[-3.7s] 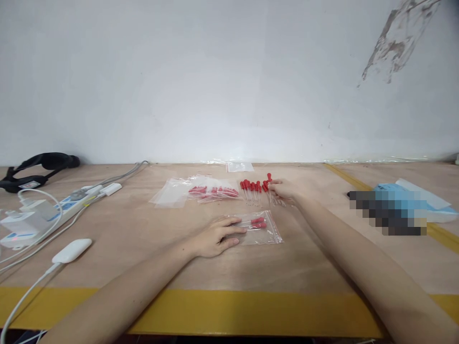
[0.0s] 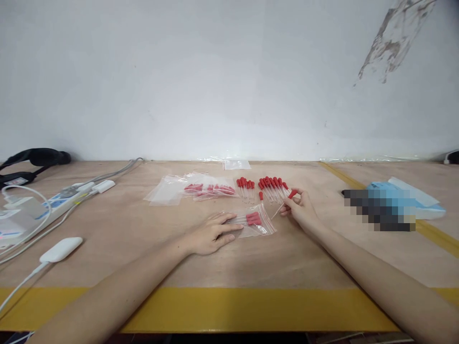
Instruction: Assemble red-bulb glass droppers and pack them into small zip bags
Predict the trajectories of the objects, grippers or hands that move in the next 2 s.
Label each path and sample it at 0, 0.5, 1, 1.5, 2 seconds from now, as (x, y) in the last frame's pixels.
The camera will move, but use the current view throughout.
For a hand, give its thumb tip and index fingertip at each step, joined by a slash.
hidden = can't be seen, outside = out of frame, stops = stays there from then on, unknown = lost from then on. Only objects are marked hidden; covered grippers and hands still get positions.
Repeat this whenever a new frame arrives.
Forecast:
red-bulb glass dropper: (284, 204) (274, 211) (266, 218) (260, 221) (254, 225)
right hand: (282, 197)/(292, 190) (276, 204)/(282, 202) (272, 220)/(274, 217) (266, 223)/(267, 221) (268, 229)/(266, 226)

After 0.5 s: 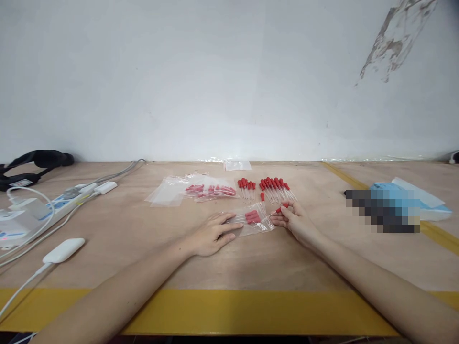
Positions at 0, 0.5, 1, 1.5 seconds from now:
red-bulb glass dropper: (275, 212) (267, 220) (261, 223) (255, 227)
right hand: (277, 205)/(283, 203) (273, 222)/(275, 219) (267, 224)/(268, 222) (269, 231)/(267, 228)

